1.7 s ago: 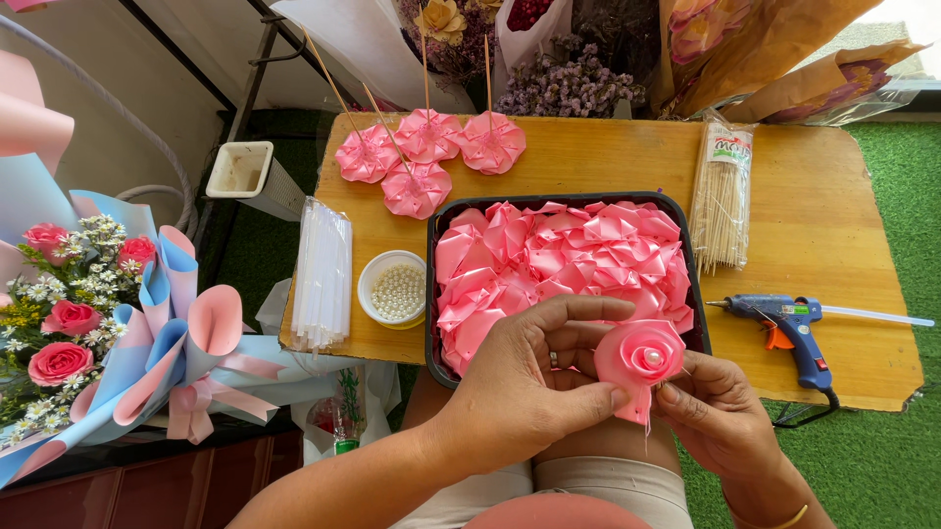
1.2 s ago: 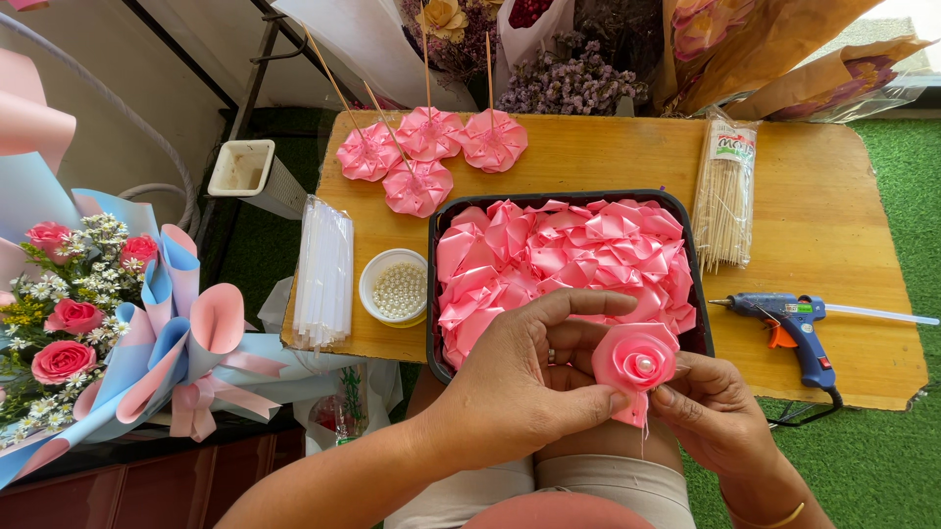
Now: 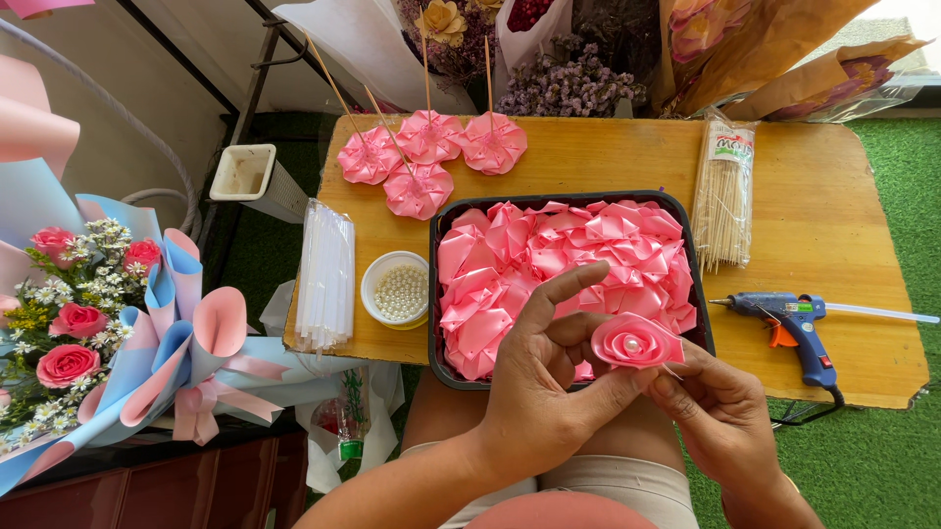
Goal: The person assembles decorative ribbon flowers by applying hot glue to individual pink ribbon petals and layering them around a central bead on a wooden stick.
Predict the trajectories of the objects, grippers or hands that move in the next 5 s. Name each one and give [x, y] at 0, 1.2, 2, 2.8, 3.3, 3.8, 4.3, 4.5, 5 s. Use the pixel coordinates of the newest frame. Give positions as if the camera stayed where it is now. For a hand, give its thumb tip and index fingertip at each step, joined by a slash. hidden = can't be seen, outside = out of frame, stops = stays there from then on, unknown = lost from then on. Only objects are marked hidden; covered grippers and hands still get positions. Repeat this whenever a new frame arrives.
pink ribbon rose with pearl on a stick: [632, 344] [598, 332] [670, 373] [618, 393] [574, 451] [841, 355] [822, 313] [817, 309] [825, 317]
blue hot glue gun: [791, 319] [791, 319] [791, 319] [791, 319] [791, 319] [791, 319] [783, 313] [784, 313] [851, 318]
left hand: [648, 374]/[607, 273] [613, 351]/[590, 281] [667, 494]/[589, 324] [625, 419]/[624, 415] [588, 498]/[572, 463] [403, 396]/[413, 420] [450, 397]/[446, 395] [447, 391]/[440, 394] [450, 385]/[442, 390]
right hand: [655, 385]/[646, 373] [643, 366]/[635, 350] [654, 407]/[653, 385] [607, 426]/[597, 408] [573, 476]/[563, 460] [784, 370]/[789, 359] [785, 349]/[815, 350] [790, 348]/[815, 351] [834, 354]/[830, 358]

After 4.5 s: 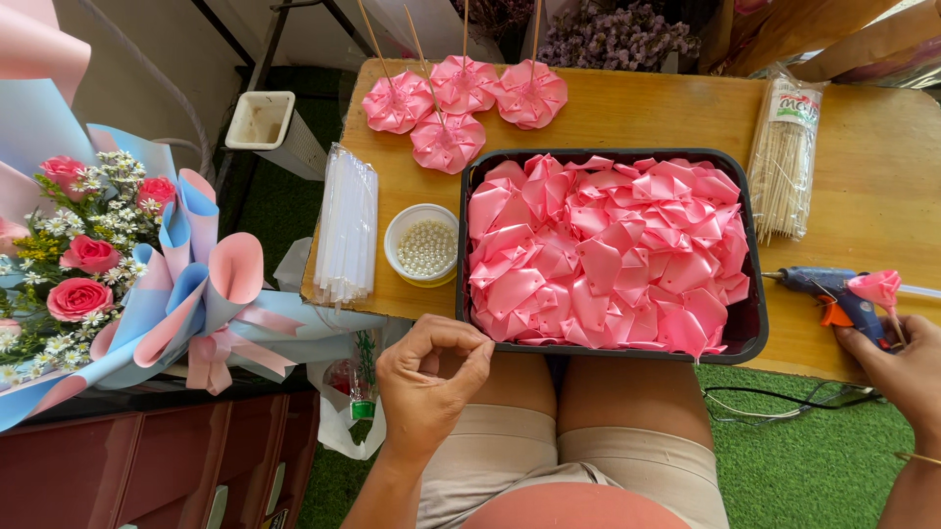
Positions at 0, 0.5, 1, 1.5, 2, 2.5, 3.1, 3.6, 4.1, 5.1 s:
pink ribbon rose with pearl on a stick: [876, 288] [891, 295] [910, 305] [937, 318] [917, 324] [803, 339] [778, 345] [810, 323] [812, 315] [879, 282]
blue hot glue gun: [838, 291] [919, 297] [925, 319] [890, 323] [852, 323] [760, 322] [737, 325] [752, 304] [755, 298] [854, 301]
pink ribbon petal: hidden hidden hidden hidden hidden [604, 291] [609, 294] [607, 298] [603, 305] [603, 337]
left hand: [489, 344]/[482, 347] [487, 340]/[479, 345] [502, 333]/[491, 336] [556, 271]/[550, 286] [586, 255]/[585, 253] [591, 303]/[606, 274] [594, 304]/[609, 274] [591, 314]/[610, 285] [591, 320]/[614, 289] [597, 340]/[608, 309]
right hand: [841, 329]/[867, 333] [895, 335]/[887, 340] [913, 380]/[923, 337] [845, 373]/[870, 351] [795, 376]/[841, 349] [728, 362]/[798, 344] [724, 366]/[776, 349] [743, 351]/[797, 326] [746, 346]/[801, 322] [857, 318]/[869, 315]

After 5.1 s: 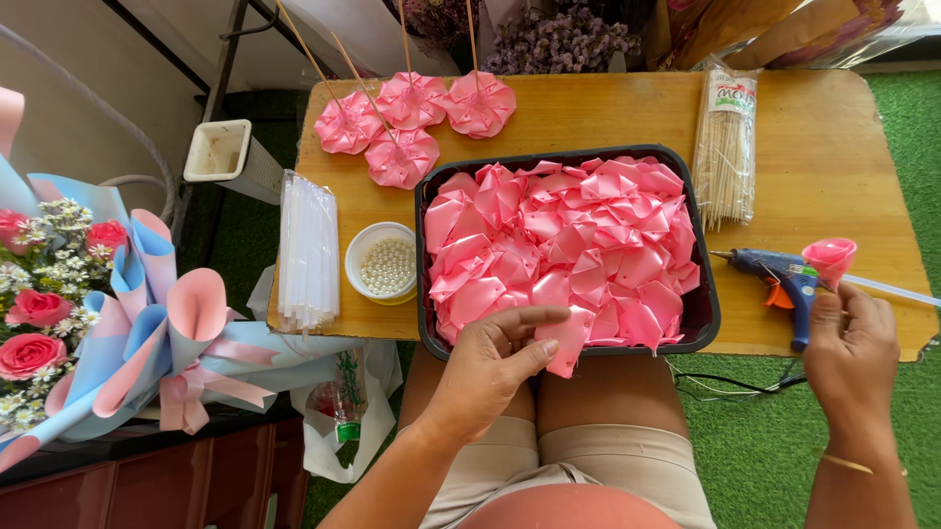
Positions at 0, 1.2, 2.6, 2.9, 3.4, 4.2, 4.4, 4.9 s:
pink ribbon rose with pearl on a stick: [829, 259] [700, 364] [669, 377] [671, 367] [655, 366] [634, 385] [640, 376] [635, 360]
pink ribbon petal: [563, 339] [637, 364] [631, 379] [623, 372] hidden hidden hidden hidden
left hand: [557, 343]/[567, 311] [620, 385]/[667, 347] [638, 440]/[665, 302] [615, 441]/[630, 277] [640, 417]/[636, 277] [651, 411]/[636, 311] [645, 427]/[621, 297] [631, 454]/[602, 316]
right hand: [812, 295]/[825, 291] [679, 399]/[681, 384] [672, 399]/[661, 405] [668, 400]/[663, 389] [663, 400]/[644, 385] [640, 408]/[621, 387] [643, 407]/[622, 380] [635, 392]/[621, 373]

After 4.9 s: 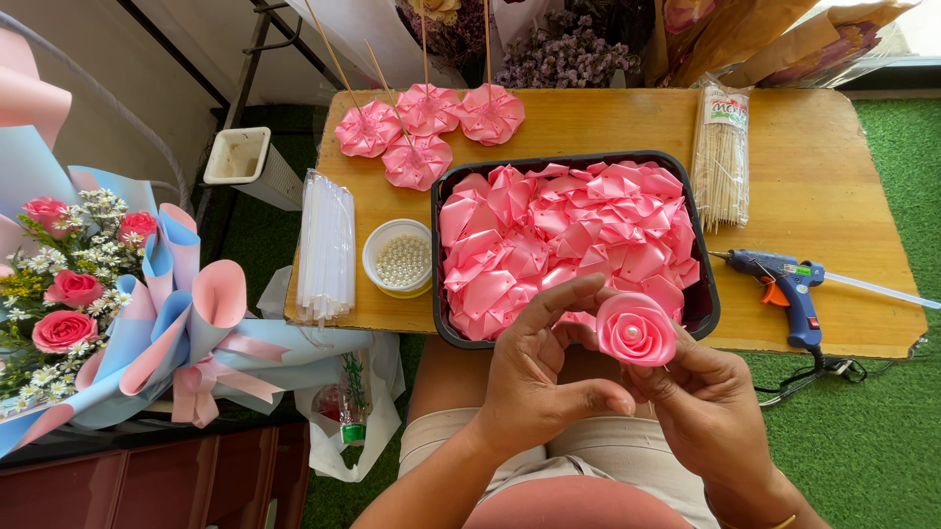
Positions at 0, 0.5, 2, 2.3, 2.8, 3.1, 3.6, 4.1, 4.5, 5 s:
pink ribbon rose with pearl on a stick: [635, 331] [633, 355] [635, 380] [641, 383] [676, 397] [708, 392] [650, 367] [640, 346] [846, 257] [810, 262]
left hand: [632, 405]/[605, 287] [653, 431]/[640, 348] [650, 444]/[633, 426] [646, 435]/[645, 427] outside/[634, 506] outside [670, 474]/[649, 416] [686, 525]/[661, 453] [513, 345]/[504, 367] [605, 228]/[625, 196]
right hand: [635, 365]/[621, 349] [630, 384]/[621, 355] [629, 403]/[628, 369] [633, 403]/[631, 371] [653, 441]/[652, 435] [672, 445]/[665, 439] [638, 407]/[632, 376] [664, 396]/[657, 374] [787, 290]/[814, 309] [768, 307]/[785, 312]

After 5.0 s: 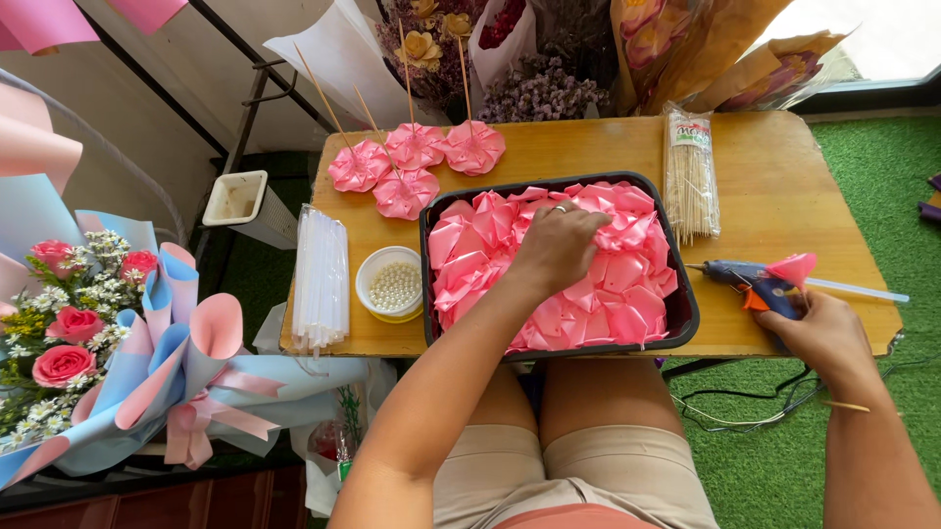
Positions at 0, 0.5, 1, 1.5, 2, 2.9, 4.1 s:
pink ribbon rose with pearl on a stick: [793, 269] [812, 228] [707, 284] [701, 281] [729, 257] [795, 259] [692, 378]
blue hot glue gun: [763, 285] [760, 248] [667, 268] [658, 264] [681, 244] [766, 275] [790, 309]
pink ribbon petal: hidden [543, 240] [547, 262] [553, 268] [558, 279] [552, 307] [630, 393]
left hand: [593, 245]/[609, 214] [545, 245]/[547, 221] [533, 273]/[548, 239] [540, 275]/[554, 243] [540, 288]/[560, 258] [548, 311]/[552, 273] [620, 417]/[651, 351]
right hand: [759, 315]/[776, 320] [742, 306]/[768, 281] [671, 312]/[706, 283] [674, 306]/[697, 275] [691, 287]/[715, 255] [767, 293]/[799, 295] [664, 416]/[666, 370]

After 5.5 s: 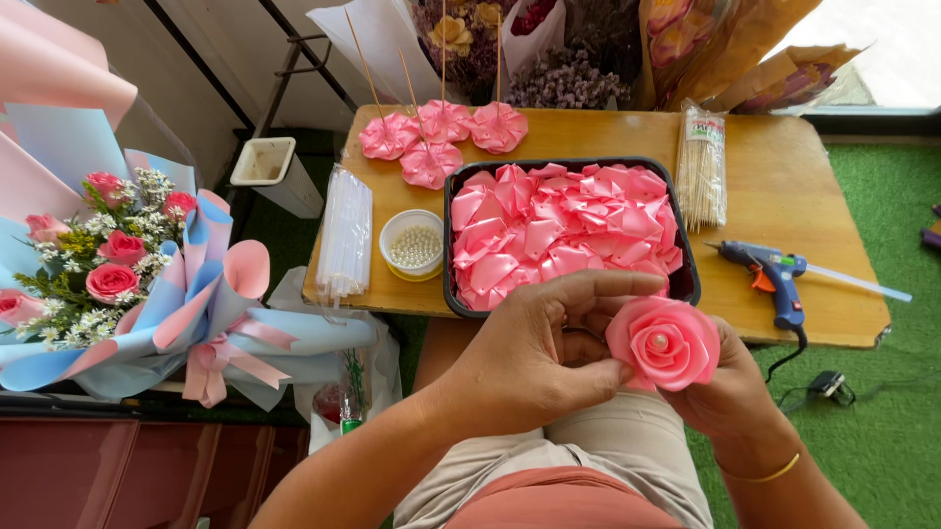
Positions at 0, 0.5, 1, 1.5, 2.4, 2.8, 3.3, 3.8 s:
pink ribbon rose with pearl on a stick: [665, 344] [677, 349] [681, 359] [672, 340] [684, 312] [668, 298] [676, 320] [728, 333]
left hand: [634, 377]/[663, 291] [675, 396]/[673, 274] [689, 380]/[650, 270] [684, 379]/[645, 259] [563, 315]/[580, 332] [646, 321]/[643, 300] [667, 369]/[650, 303] [621, 376]/[608, 314]
right hand: [658, 372]/[643, 340] [669, 380]/[647, 337] [671, 391]/[658, 350] [671, 370]/[657, 329] [668, 343]/[657, 318] [661, 339]/[655, 329] [658, 349]/[658, 292] [705, 355]/[708, 300]

